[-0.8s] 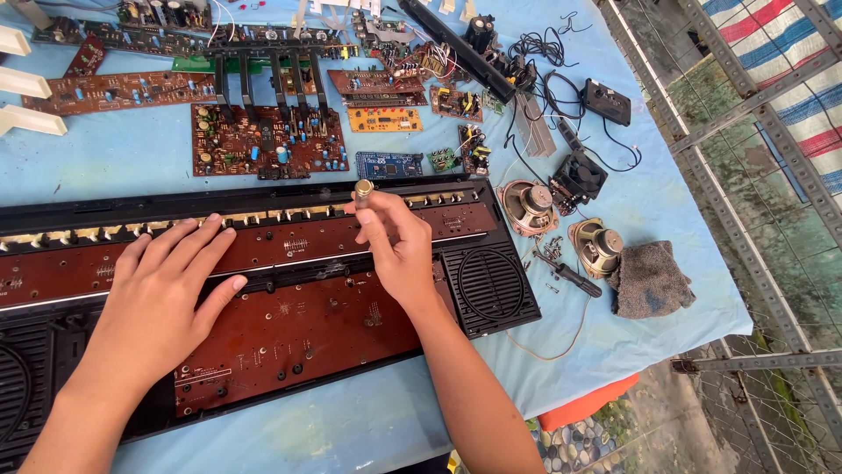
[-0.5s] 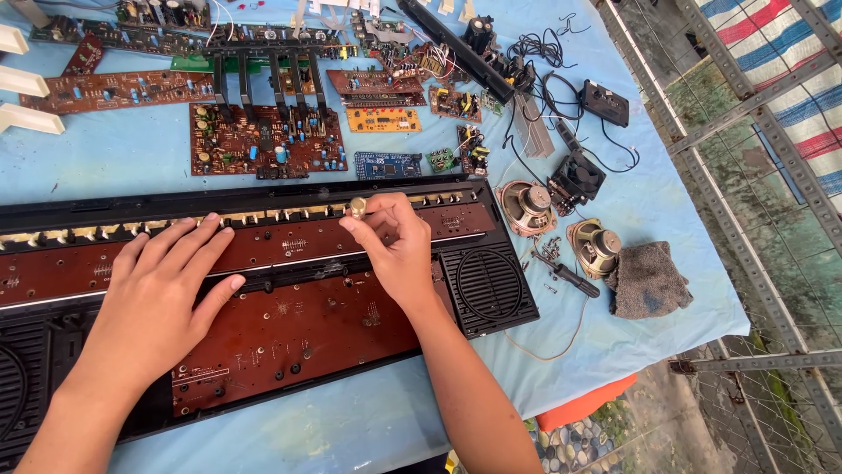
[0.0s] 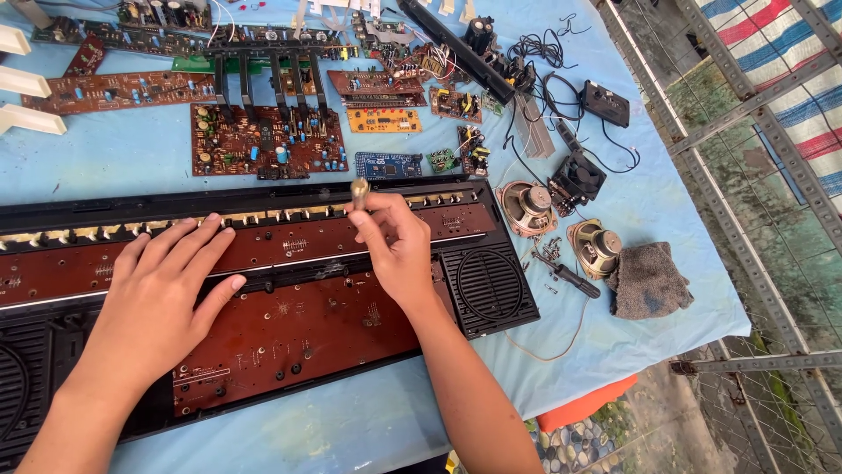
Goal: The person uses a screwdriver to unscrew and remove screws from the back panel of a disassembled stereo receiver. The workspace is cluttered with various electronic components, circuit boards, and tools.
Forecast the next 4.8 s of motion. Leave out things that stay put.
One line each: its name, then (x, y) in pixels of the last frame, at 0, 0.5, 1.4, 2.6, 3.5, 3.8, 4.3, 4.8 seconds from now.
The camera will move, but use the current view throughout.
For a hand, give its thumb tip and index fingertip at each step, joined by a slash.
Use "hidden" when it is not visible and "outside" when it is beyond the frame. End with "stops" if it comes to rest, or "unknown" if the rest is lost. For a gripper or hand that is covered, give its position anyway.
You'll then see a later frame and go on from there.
clear-handled screwdriver with brass cap: (359, 200) (376, 191) (384, 192) (363, 196) (373, 185) (366, 180) (356, 181) (356, 191)
right hand: (355, 217)/(358, 209) (366, 212)/(368, 203) (378, 202)/(373, 187) (353, 211)/(357, 210) (358, 208)/(362, 210) (360, 207)/(345, 205) (351, 209)/(339, 202) (345, 212)/(347, 213)

